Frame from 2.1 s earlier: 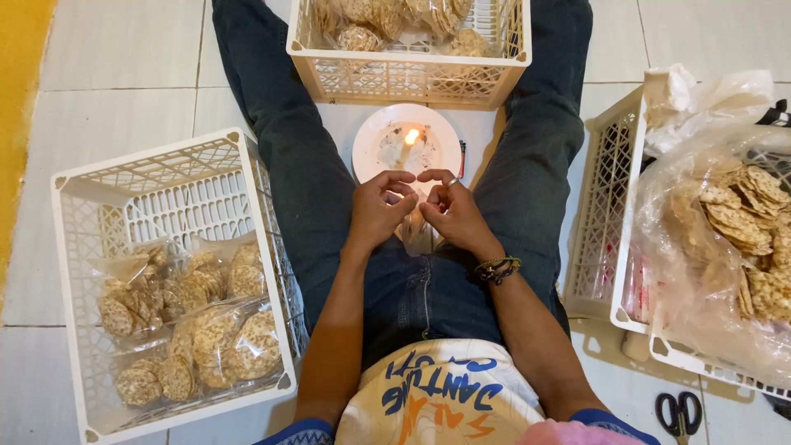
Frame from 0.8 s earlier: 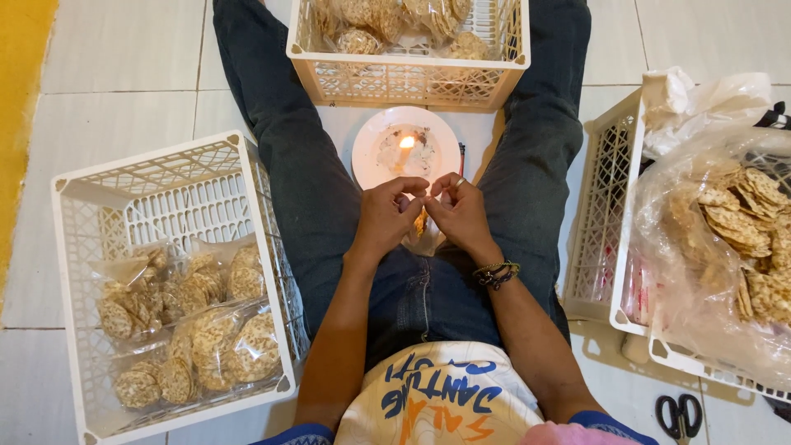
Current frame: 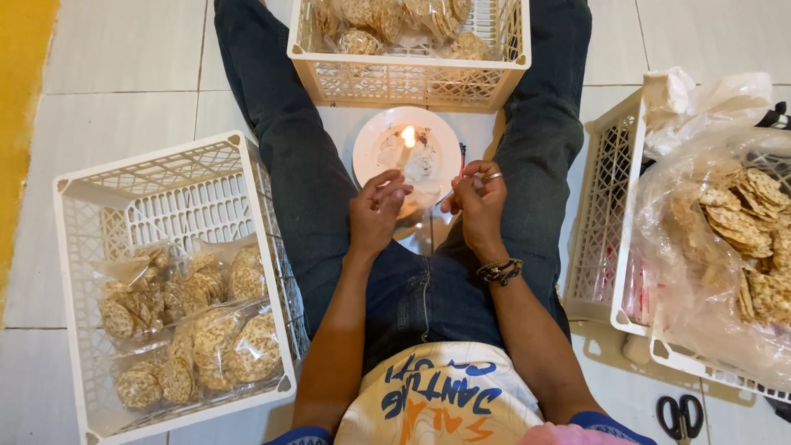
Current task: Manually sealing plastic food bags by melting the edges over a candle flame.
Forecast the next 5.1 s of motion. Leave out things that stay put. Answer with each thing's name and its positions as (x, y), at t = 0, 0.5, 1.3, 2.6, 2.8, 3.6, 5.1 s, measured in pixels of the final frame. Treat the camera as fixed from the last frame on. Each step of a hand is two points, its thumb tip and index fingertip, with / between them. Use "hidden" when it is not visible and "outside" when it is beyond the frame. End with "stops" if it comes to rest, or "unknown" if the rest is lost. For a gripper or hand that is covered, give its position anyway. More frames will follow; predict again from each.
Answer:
left hand: (402, 194)/(399, 171) (396, 192)/(396, 173) (397, 188)/(400, 172) (405, 191)/(406, 184) (401, 188)/(405, 182) (393, 183)/(391, 173) (389, 175)/(386, 166)
right hand: (455, 180)/(468, 170) (419, 198)/(421, 187) (436, 183)/(433, 181) (421, 198)/(423, 180) (427, 189)/(424, 187) (424, 193)/(428, 183) (439, 171)/(443, 167)

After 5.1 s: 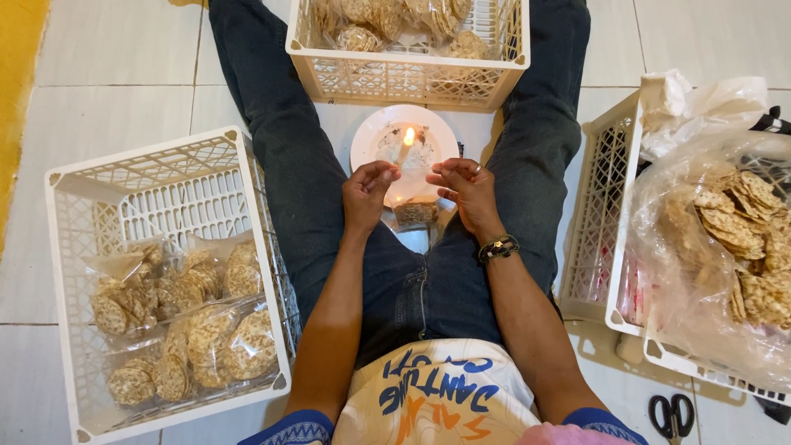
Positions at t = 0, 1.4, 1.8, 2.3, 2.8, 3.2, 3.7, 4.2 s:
clear plastic bag of round chips: (413, 210) (416, 211) (411, 201) (420, 206) (386, 182) (387, 184) (405, 182) (381, 192)
left hand: (391, 171)/(388, 163) (324, 173)/(332, 144) (422, 213)/(399, 157) (436, 221)/(418, 167) (386, 189)/(386, 164) (379, 178)/(367, 154) (368, 175)/(384, 155) (352, 173)/(368, 150)
right hand: (442, 169)/(446, 164) (417, 214)/(422, 180) (426, 194)/(425, 178) (439, 173)/(436, 167) (413, 198)/(421, 161) (413, 198)/(423, 165) (408, 203)/(440, 149) (404, 211)/(417, 171)

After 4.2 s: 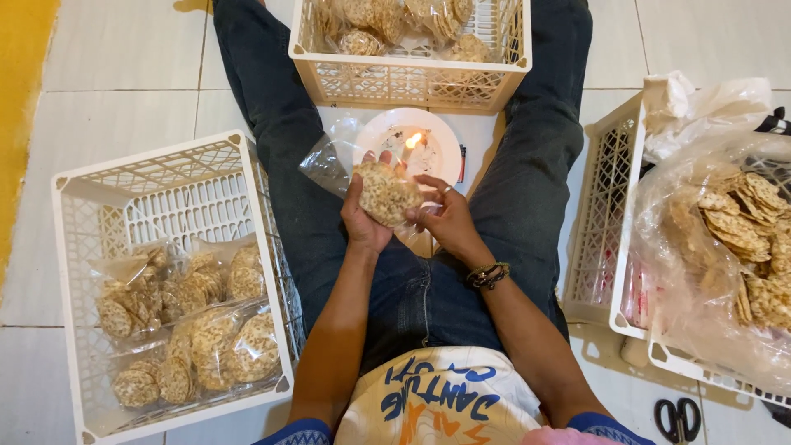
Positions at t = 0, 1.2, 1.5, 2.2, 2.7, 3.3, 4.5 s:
clear plastic bag of round chips: (382, 194) (374, 193) (377, 190) (399, 208) (404, 212) (418, 213) (407, 214)
left hand: (352, 175)/(369, 153) (372, 186)/(376, 161) (384, 183)/(371, 173) (404, 195)/(390, 163) (408, 197)/(392, 167) (401, 190)/(414, 179) (392, 180)/(400, 173)
right hand: (405, 213)/(418, 174) (403, 221)/(415, 173) (405, 217)/(415, 180) (405, 226)/(417, 190) (409, 217)/(422, 186) (430, 189)/(437, 184) (428, 195)/(438, 170)

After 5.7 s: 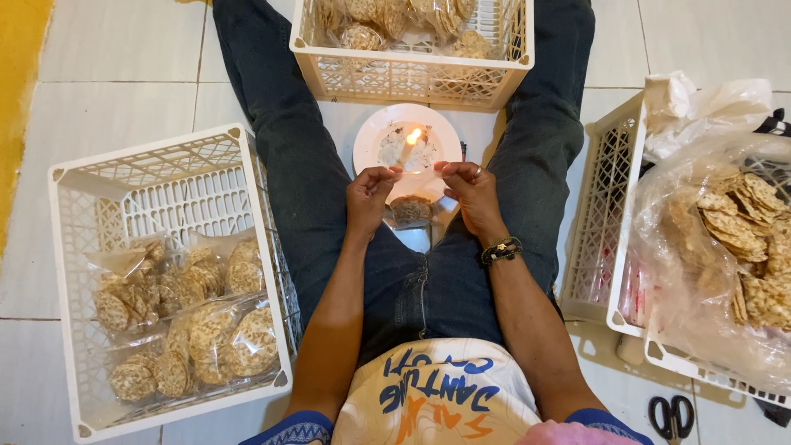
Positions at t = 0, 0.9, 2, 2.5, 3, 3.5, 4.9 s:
left hand: (394, 175)/(392, 174) (393, 176)/(392, 179) (396, 177)/(396, 180) (408, 179)/(391, 172) (404, 178)/(397, 171) (404, 180)/(401, 171) (425, 188)/(413, 172)
right hand: (440, 171)/(444, 168) (445, 168)/(447, 170) (438, 173)/(439, 170) (435, 177)/(437, 170) (433, 179)/(439, 162) (423, 189)/(426, 172) (424, 187)/(429, 175)

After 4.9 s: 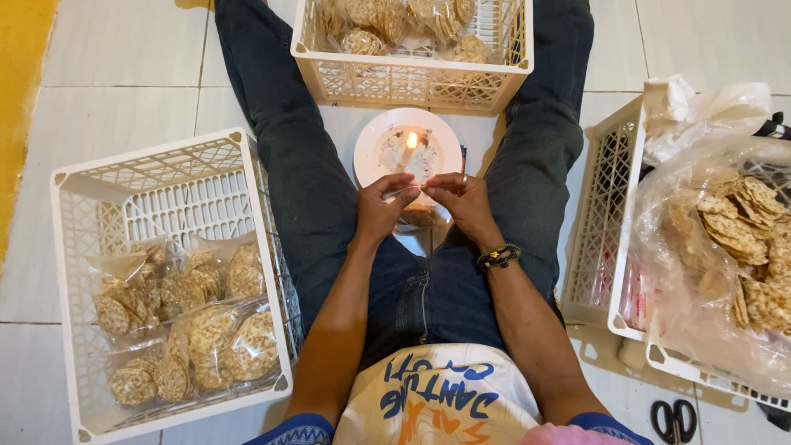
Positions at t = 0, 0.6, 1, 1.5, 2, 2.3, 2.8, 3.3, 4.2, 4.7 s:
left hand: (424, 192)/(412, 176) (416, 189)/(407, 181) (418, 193)/(409, 185) (411, 187)/(404, 185) (417, 194)/(407, 186) (408, 189)/(402, 183) (417, 194)/(408, 180) (411, 190)/(404, 186) (405, 184)/(399, 181) (415, 192)/(408, 186)
right hand: (423, 191)/(428, 179) (430, 184)/(432, 174) (420, 191)/(422, 181) (432, 186)/(436, 179) (421, 196)/(424, 187) (428, 190)/(432, 184) (418, 198)/(424, 186) (429, 190)/(433, 181) (437, 178)/(441, 167) (416, 195)/(420, 182)

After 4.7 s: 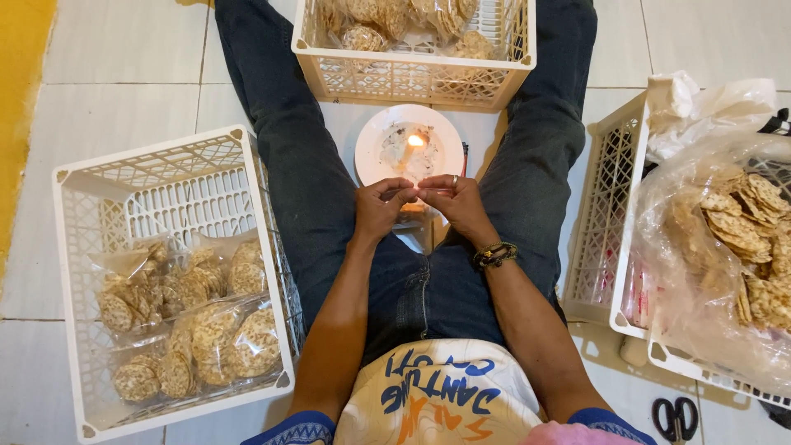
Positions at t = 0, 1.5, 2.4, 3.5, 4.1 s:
left hand: (418, 190)/(411, 185) (411, 185)/(404, 180) (410, 190)/(408, 181) (406, 190)/(407, 182) (401, 186)/(403, 180)
right hand: (419, 193)/(423, 180) (444, 175)/(449, 162) (426, 188)/(431, 179) (430, 184)/(433, 174) (435, 177)/(438, 174)

